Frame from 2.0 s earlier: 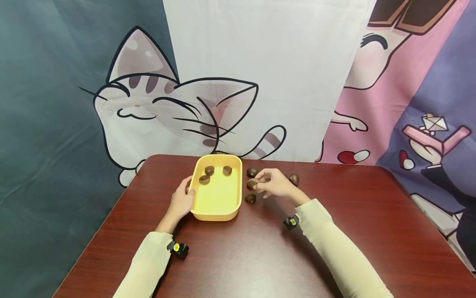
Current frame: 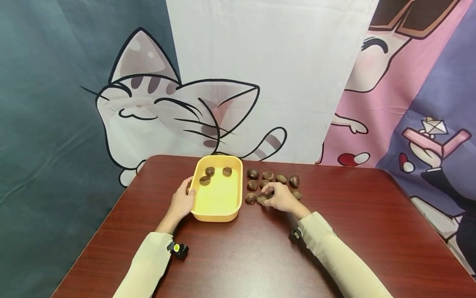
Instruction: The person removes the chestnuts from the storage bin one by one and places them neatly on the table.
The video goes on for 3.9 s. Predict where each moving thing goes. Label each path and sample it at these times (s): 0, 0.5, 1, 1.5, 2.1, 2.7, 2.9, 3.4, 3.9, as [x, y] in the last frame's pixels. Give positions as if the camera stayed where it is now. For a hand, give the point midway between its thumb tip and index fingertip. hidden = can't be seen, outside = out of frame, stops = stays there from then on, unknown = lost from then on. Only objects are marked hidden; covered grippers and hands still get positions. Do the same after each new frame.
brown chestnut: [205, 180] [205, 180] [205, 180] [205, 180] [203, 186] [201, 195] [201, 196] [202, 193] [205, 182]
right hand: [262, 199] [250, 182] [215, 178] [204, 180] [201, 186] [200, 198] [199, 199] [200, 197] [203, 185]

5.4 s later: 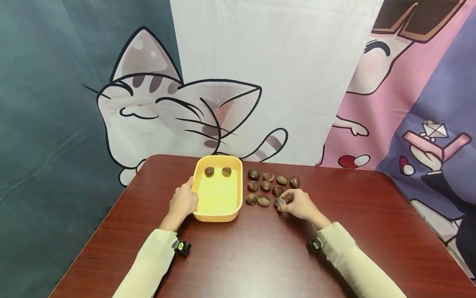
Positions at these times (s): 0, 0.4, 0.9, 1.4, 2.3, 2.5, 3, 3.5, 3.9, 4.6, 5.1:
brown chestnut: [226, 171] [226, 171] [226, 171] [226, 171] [225, 172] [224, 172] [219, 177] [217, 180] [216, 179] [237, 172] [266, 182]
right hand: [280, 205] [280, 206] [281, 195] [244, 174] [220, 170] [219, 169] [217, 176] [215, 184] [213, 182] [233, 173] [265, 183]

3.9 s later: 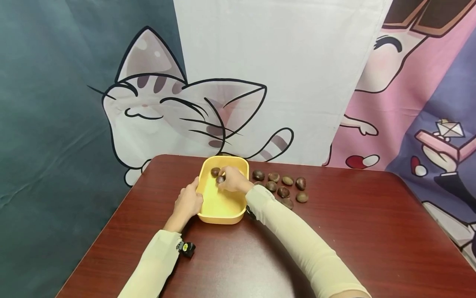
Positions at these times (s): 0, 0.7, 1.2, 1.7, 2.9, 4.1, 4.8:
brown chestnut: [220, 180] [241, 173] [272, 183] [300, 200] [302, 209] stops
right hand: [217, 182] [238, 173] [270, 184] [299, 202] [285, 189] [218, 172] [212, 180]

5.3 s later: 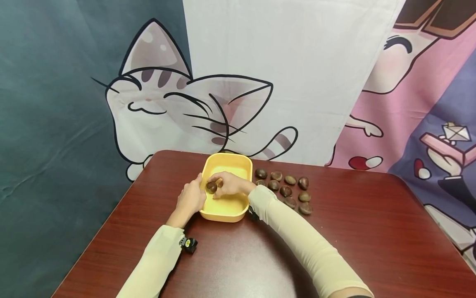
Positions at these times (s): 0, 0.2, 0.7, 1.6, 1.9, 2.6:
brown chestnut: [211, 187] [211, 188] [213, 189] [257, 178] [294, 186] [323, 208]
right hand: [209, 191] [210, 192] [210, 194] [253, 182] [292, 190] [321, 213]

